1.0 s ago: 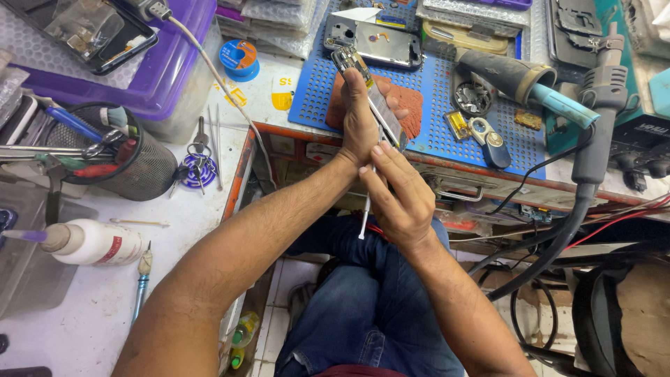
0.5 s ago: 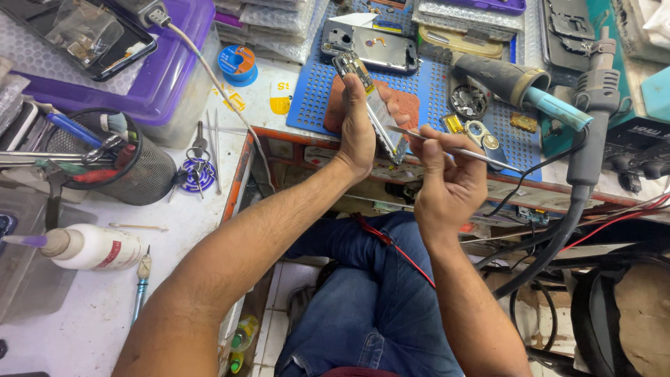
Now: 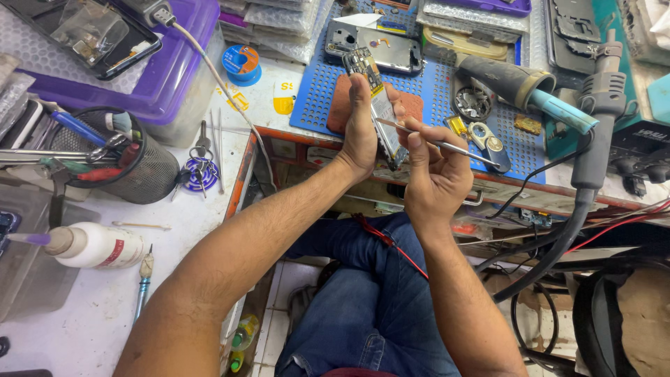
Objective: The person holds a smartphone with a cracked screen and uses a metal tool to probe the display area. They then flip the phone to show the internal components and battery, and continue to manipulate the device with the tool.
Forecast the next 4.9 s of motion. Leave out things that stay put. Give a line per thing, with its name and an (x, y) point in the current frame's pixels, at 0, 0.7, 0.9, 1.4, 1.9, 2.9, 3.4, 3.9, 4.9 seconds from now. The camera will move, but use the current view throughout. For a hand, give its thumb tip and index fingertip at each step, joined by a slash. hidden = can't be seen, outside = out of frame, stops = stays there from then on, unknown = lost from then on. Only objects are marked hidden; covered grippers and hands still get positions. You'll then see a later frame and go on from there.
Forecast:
thin metal pry tool: (438, 142) (442, 120) (376, 176) (368, 167) (370, 180) (374, 181) (383, 180) (408, 190) (449, 200)
left hand: (351, 82)/(394, 99) (352, 79)/(394, 101) (350, 82)/(395, 96) (358, 83)/(395, 98) (359, 86)/(396, 97) (364, 89)/(395, 98) (376, 92)/(396, 97) (383, 114)/(400, 92) (356, 62)/(411, 91)
right hand: (414, 141)/(427, 131) (418, 118)/(428, 107) (378, 159)/(376, 149) (376, 153)/(370, 138) (380, 165)/(369, 148) (379, 159)/(370, 147) (378, 162)/(377, 152) (395, 164)/(399, 159) (412, 179)/(427, 176)

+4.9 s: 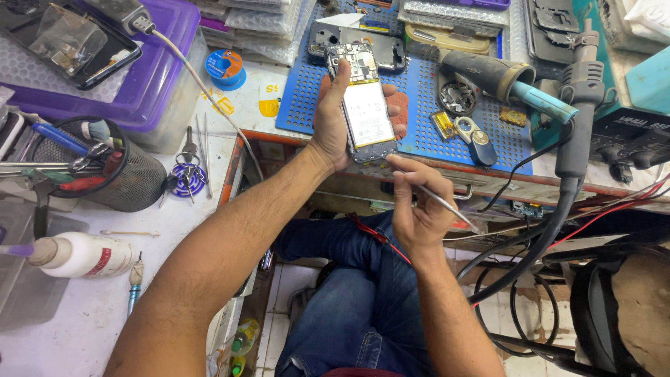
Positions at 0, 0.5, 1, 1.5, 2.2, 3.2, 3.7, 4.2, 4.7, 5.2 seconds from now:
thin metal pry tool: (434, 196) (420, 190) (427, 183) (416, 192) (383, 197) (402, 195) (424, 202) (411, 128) (414, 121) (410, 118)
flat phone battery: (367, 113) (371, 114) (370, 113) (369, 113) (370, 114) (378, 107) (377, 110) (370, 103) (375, 103) (376, 101)
left hand: (336, 63)/(395, 89) (343, 66)/(390, 90) (349, 68)/(387, 92) (347, 67)/(381, 89) (353, 72)/(379, 90) (368, 113)/(381, 83) (374, 105)/(382, 89) (377, 112)/(390, 102) (378, 110)/(385, 94) (384, 112)/(391, 105)
right hand: (398, 176)/(412, 173) (388, 171)/(399, 166) (393, 166)/(396, 156) (382, 168)/(387, 156) (370, 172)/(375, 152) (391, 167)/(394, 152) (411, 179)/(405, 164) (392, 146)/(392, 113) (392, 153)/(389, 110) (397, 144)/(385, 94)

